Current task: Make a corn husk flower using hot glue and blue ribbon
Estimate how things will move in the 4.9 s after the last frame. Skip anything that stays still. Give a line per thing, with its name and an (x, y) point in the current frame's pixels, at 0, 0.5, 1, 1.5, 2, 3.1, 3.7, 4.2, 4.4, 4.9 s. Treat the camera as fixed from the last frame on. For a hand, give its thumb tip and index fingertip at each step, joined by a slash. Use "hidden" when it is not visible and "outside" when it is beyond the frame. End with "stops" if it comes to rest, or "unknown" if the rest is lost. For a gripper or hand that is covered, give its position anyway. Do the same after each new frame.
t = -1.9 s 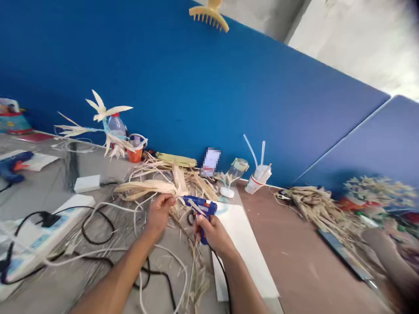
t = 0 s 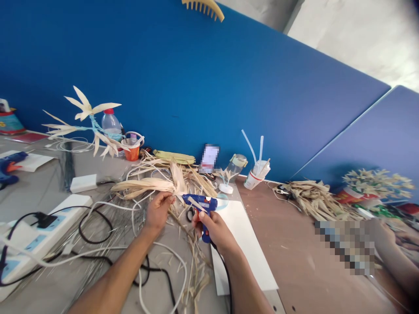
long translucent glue stick: (261, 154) (261, 154) (261, 154) (261, 154) (261, 154) (261, 154) (261, 154) (254, 150) (254, 150) (298, 138)
left hand: (174, 196)/(174, 197) (175, 196)/(174, 198) (175, 197)/(175, 197) (175, 198)/(174, 198) (178, 200)/(175, 198) (176, 197)/(175, 195) (181, 202)/(180, 201) (175, 204)/(176, 204) stops
right hand: (198, 211)/(195, 223) (200, 209)/(195, 221) (201, 210)/(197, 226) (204, 209)/(203, 223) (205, 211)/(204, 228) (209, 214)/(212, 205) (244, 190)/(244, 186) (261, 158)/(259, 156) (256, 160)/(256, 156) (281, 146)/(272, 147)

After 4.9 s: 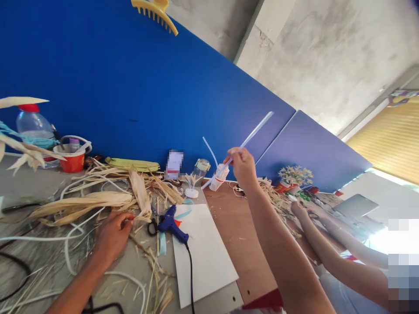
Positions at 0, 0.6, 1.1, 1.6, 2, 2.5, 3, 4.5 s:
blue hot glue gun: (169, 222) (170, 222) (176, 199) (137, 213) (128, 210) (138, 208) (133, 204) (135, 205)
long translucent glue stick: (241, 147) (192, 236) (180, 217) (149, 218) (176, 200) (233, 212) (223, 221) (202, 240)
left hand: (130, 220)/(133, 219) (120, 215)/(123, 210) (146, 225)/(149, 219) (143, 229)/(152, 220) (136, 226)/(144, 218) (143, 225)/(148, 220) (140, 220)/(146, 215) (145, 222)/(147, 220)
right hand: (231, 153)/(225, 154) (177, 240)/(181, 237) (181, 222)/(180, 217) (151, 226)/(144, 231) (173, 213)/(163, 208) (246, 210)/(230, 205) (231, 215)/(215, 215) (166, 212)/(164, 211)

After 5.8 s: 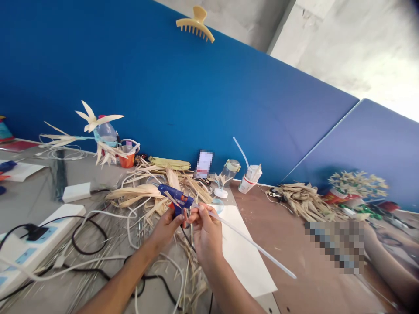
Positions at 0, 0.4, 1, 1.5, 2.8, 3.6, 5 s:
blue hot glue gun: (177, 198) (177, 198) (179, 198) (179, 198) (179, 199) (196, 205) (228, 203)
long translucent glue stick: (237, 233) (248, 234) (239, 246) (248, 238) (244, 247) hidden (293, 255)
left hand: (186, 214)/(185, 213) (185, 215)/(187, 215) (186, 216)/(188, 216) (186, 216)/(188, 216) (186, 216)/(188, 217) (193, 228)/(199, 223) (169, 202)/(166, 199)
right hand: (200, 205)/(202, 207) (201, 206)/(201, 207) (201, 214)/(196, 211) (198, 207)/(199, 208) (197, 211)/(196, 209) (185, 216)/(185, 210) (221, 206)/(219, 208)

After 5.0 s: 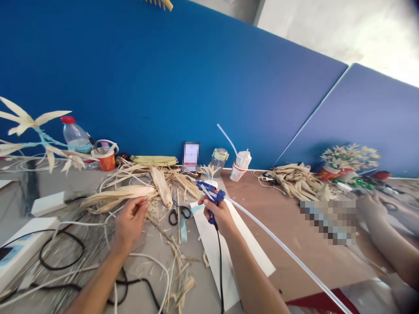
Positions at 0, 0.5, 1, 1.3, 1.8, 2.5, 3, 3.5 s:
blue hot glue gun: (212, 195) (213, 194) (213, 194) (213, 194) (213, 193) (211, 196) (194, 208) (196, 207)
long translucent glue stick: (278, 242) (276, 241) (276, 242) (278, 246) (279, 244) (261, 227) (241, 225) (243, 227)
small corn husk petal: hidden hidden hidden hidden hidden (148, 202) (163, 208) (169, 208)
left hand: (148, 203)/(146, 200) (125, 199)/(127, 195) (137, 210)/(136, 208) (137, 208)/(140, 203) (139, 209)/(146, 207) (151, 205)/(147, 202) (165, 210)/(164, 207) (172, 214)/(172, 211)
right hand: (204, 200)/(203, 201) (205, 199)/(204, 201) (205, 199)/(205, 201) (205, 199)/(205, 201) (206, 199)/(206, 201) (206, 202)/(201, 202) (191, 218)/(180, 218) (195, 215)/(182, 217)

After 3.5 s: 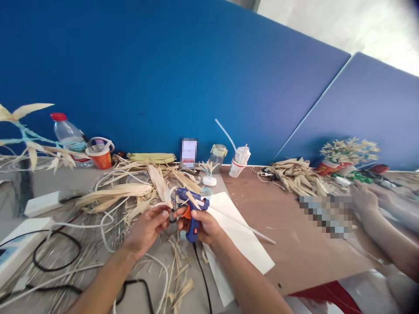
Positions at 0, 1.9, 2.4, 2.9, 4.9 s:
blue hot glue gun: (194, 204) (198, 207) (195, 207) (194, 208) (180, 218)
long translucent glue stick: (242, 223) (260, 225) (257, 221) (257, 219) (239, 255)
small corn husk petal: (167, 206) (160, 205) (163, 206) (162, 207) (157, 206)
left hand: (169, 212)/(169, 209) (158, 206)/(156, 206) (161, 207)/(160, 209) (160, 207)/(160, 209) (155, 205)/(158, 203)
right hand: (193, 213)/(180, 215) (192, 216)/(190, 222) (190, 215)/(189, 224) (187, 216)/(188, 224) (175, 227)/(180, 229)

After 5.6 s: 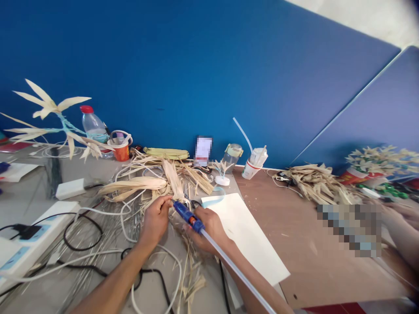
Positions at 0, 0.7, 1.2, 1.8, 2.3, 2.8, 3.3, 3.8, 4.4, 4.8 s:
blue hot glue gun: (189, 217) (191, 215) (193, 214) (196, 212) (194, 211) (196, 210) (193, 213) stops
long translucent glue stick: (236, 269) (237, 269) (242, 267) (257, 261) (252, 262) (258, 264) (254, 266) stops

